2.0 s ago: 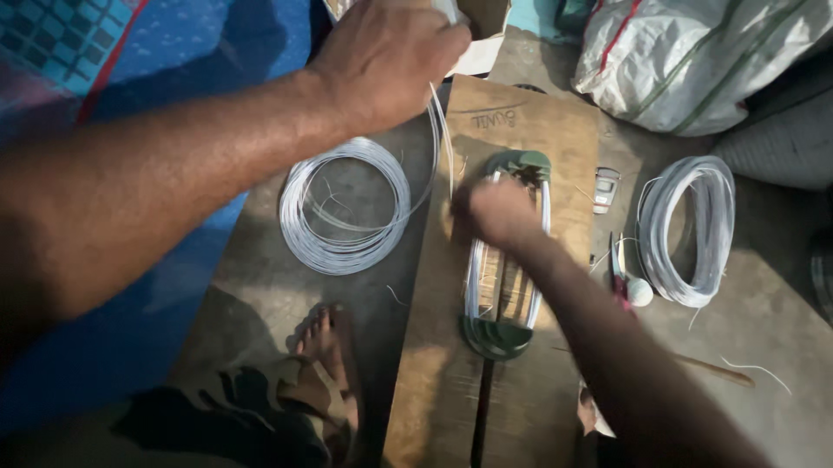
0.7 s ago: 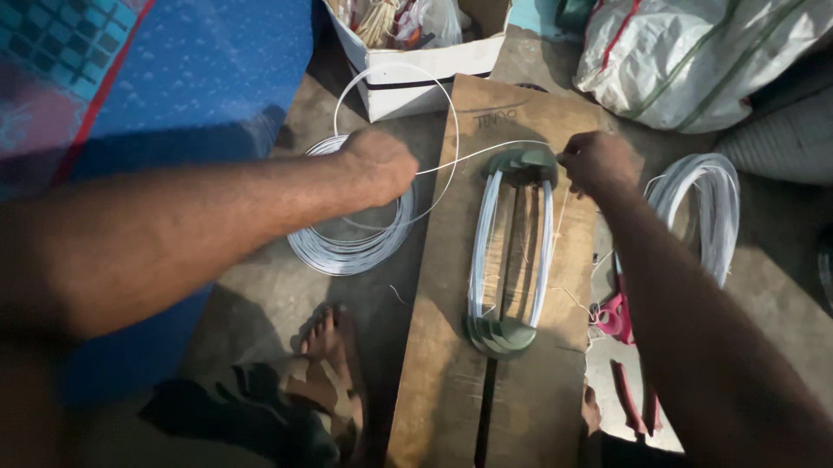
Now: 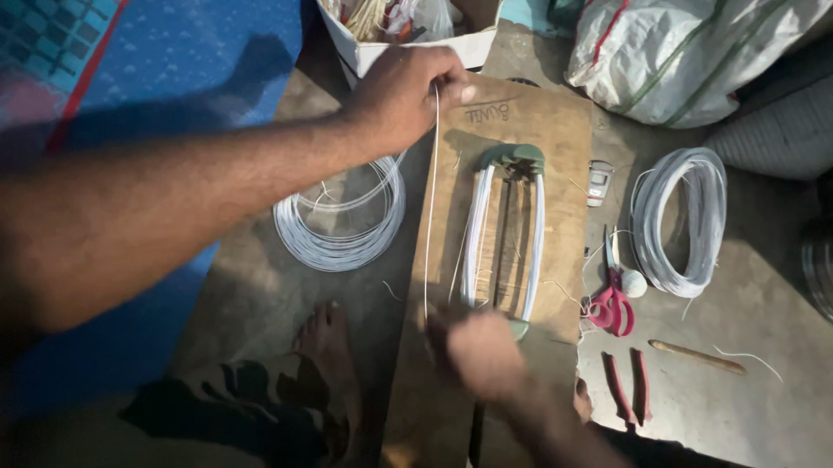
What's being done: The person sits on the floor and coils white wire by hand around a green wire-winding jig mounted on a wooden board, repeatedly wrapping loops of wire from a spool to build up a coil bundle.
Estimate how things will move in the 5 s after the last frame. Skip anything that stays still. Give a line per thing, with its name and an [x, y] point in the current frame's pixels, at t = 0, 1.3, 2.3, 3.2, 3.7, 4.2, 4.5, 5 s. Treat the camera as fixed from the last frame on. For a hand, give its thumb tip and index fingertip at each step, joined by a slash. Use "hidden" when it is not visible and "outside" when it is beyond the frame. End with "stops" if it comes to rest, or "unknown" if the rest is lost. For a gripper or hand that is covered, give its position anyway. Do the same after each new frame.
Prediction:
white wire strand: [431, 208] [487, 132] [507, 221] [450, 135] [412, 264] [406, 267] [459, 237] [484, 240]
left hand: [474, 93]/[459, 86] [439, 107]/[438, 108] [449, 231]/[414, 227] [363, 187]/[368, 174] [357, 246]/[369, 244] [369, 264]/[383, 233] [484, 152]/[480, 141] [463, 188]/[417, 197]
right hand: [448, 345]/[443, 330] [523, 137]/[525, 140] [538, 329]/[545, 333] [502, 136]/[514, 130] [427, 289]/[441, 284] [439, 293]/[446, 288] [430, 360]/[436, 347] [506, 360]/[516, 358]

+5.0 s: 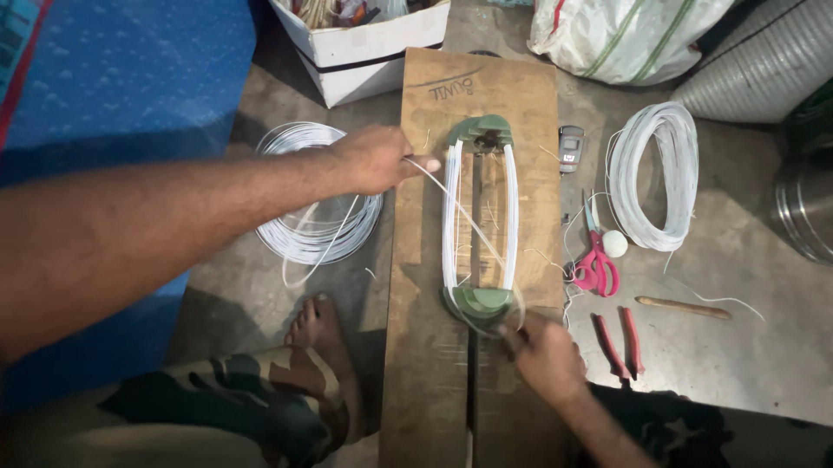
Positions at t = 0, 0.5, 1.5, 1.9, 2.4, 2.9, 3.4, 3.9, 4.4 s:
white wire strand: [466, 217] [476, 225] [411, 143] [408, 129] [372, 162] [475, 183] [463, 92] [399, 78] [430, 197]
left hand: [439, 168]/[394, 181] [392, 212]/[361, 161] [391, 30]/[386, 12] [375, 4]/[357, 27] [410, 23]/[391, 34] [429, 196]/[402, 214] [399, 62]/[407, 53] [379, 29]/[369, 27] [420, 79]/[408, 127]
right hand: [501, 332]/[510, 329] [512, 336]/[516, 339] [525, 142]/[533, 140] [510, 119]/[509, 121] [432, 247]/[438, 244] [526, 302]/[528, 312] [532, 139]/[541, 140] [447, 129]/[444, 120] [499, 360]/[507, 344]

